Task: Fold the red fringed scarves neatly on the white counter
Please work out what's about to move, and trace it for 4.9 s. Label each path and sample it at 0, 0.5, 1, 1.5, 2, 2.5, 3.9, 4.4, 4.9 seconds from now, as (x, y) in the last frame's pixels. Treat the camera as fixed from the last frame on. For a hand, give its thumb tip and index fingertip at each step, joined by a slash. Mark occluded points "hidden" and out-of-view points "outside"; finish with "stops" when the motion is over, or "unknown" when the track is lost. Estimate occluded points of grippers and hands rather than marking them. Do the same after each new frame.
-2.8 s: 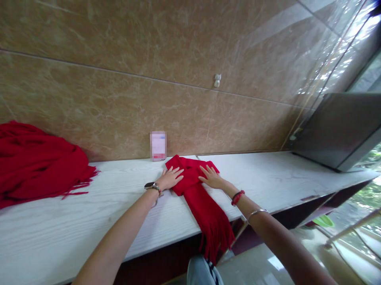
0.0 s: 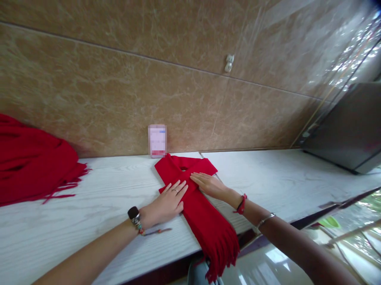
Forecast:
red fringed scarf: (193, 194) (186, 198) (185, 196) (184, 195) (184, 195) (181, 194) (182, 195) (180, 197) (179, 199)
left hand: (182, 202)/(189, 187) (173, 202)/(179, 185) (172, 204)/(181, 188) (176, 196)/(179, 184) unknown
right hand: (200, 185)/(189, 178) (189, 182)/(178, 177) (205, 177)/(193, 169) (201, 173)/(192, 165) (203, 165)/(199, 159) (180, 165)/(174, 163) (168, 168)/(165, 164) (164, 172)/(160, 167) (150, 183)/(146, 182)

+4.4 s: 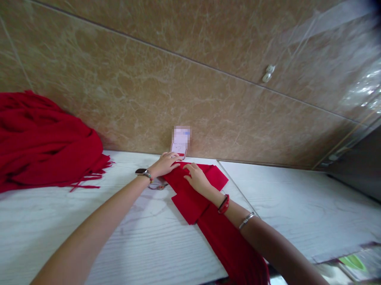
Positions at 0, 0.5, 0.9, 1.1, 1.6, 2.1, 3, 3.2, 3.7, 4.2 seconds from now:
red fringed scarf: (201, 206) (202, 208) (204, 210) (205, 208) (199, 196) (207, 205) (237, 195) (243, 187) (243, 178) (256, 184)
left hand: (180, 165)/(183, 163) (173, 174)/(180, 168) (172, 175)/(179, 168) (171, 175)/(178, 168) (172, 172)/(177, 163) (168, 187)/(170, 172) unknown
right hand: (186, 176)/(182, 170) (174, 186)/(169, 184) (180, 194)/(172, 184) (182, 189)/(177, 179) (197, 219)/(193, 194) (216, 228)/(212, 200) (241, 218)/(237, 197) (247, 210)/(243, 192) (249, 197)/(244, 182) (269, 212)/(257, 199)

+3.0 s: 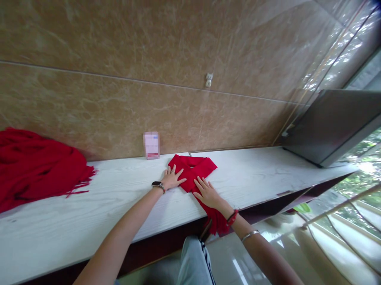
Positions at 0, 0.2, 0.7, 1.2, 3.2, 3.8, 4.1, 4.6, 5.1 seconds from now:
red fringed scarf: (193, 179) (200, 173) (201, 167) (206, 170) stops
right hand: (194, 193)/(194, 180) (200, 188)/(200, 176) (205, 178)/(204, 169) (215, 186)/(210, 179) unknown

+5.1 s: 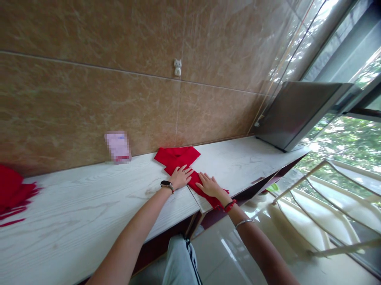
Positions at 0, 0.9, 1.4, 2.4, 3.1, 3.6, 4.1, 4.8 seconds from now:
bunched red fringed scarf: (13, 192) (13, 192) (13, 192) (13, 192) outside outside outside outside
left hand: (191, 176)/(194, 171) (189, 177)/(194, 170) (169, 176)/(170, 166) (70, 208)/(83, 199) outside outside (161, 182)/(160, 169) (184, 180)/(188, 178)
right hand: (197, 184)/(197, 174) (191, 184)/(199, 171) (185, 177)/(192, 164) (130, 184)/(133, 177) outside/(1, 195) (59, 195)/(61, 180) (189, 184)/(190, 175) (195, 167)/(190, 162)

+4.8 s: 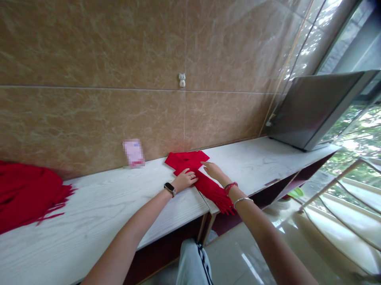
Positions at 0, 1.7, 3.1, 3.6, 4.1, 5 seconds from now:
left hand: (193, 181)/(197, 180) (183, 180)/(184, 172) (169, 168)/(170, 162) (173, 165)/(173, 159) (155, 175)/(157, 170) (10, 226)/outside
right hand: (203, 169)/(198, 165) (191, 172)/(187, 166) (197, 159)/(197, 154) (198, 158)/(199, 153) (173, 164)/(174, 158) (98, 189)/(100, 180)

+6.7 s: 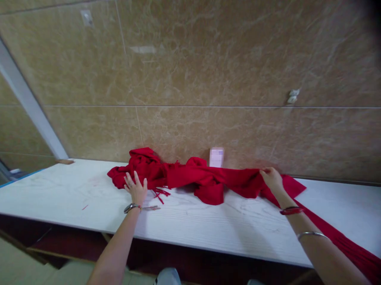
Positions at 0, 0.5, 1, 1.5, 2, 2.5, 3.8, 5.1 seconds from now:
red fringed scarf: (208, 177) (204, 183) (261, 170) (257, 182) (242, 152) (211, 192) (227, 207) (243, 179)
left hand: (147, 179)/(136, 172) (180, 180)/(177, 169) (213, 180)/(203, 163) (229, 191)/(231, 174) unknown
right hand: (264, 165)/(264, 168) (201, 179)/(199, 176) (307, 95)/(301, 94) (295, 148)/(295, 150) (325, 129)/(318, 128) (243, 171)/(240, 169) (219, 204)/(211, 187) (247, 165)/(241, 157)

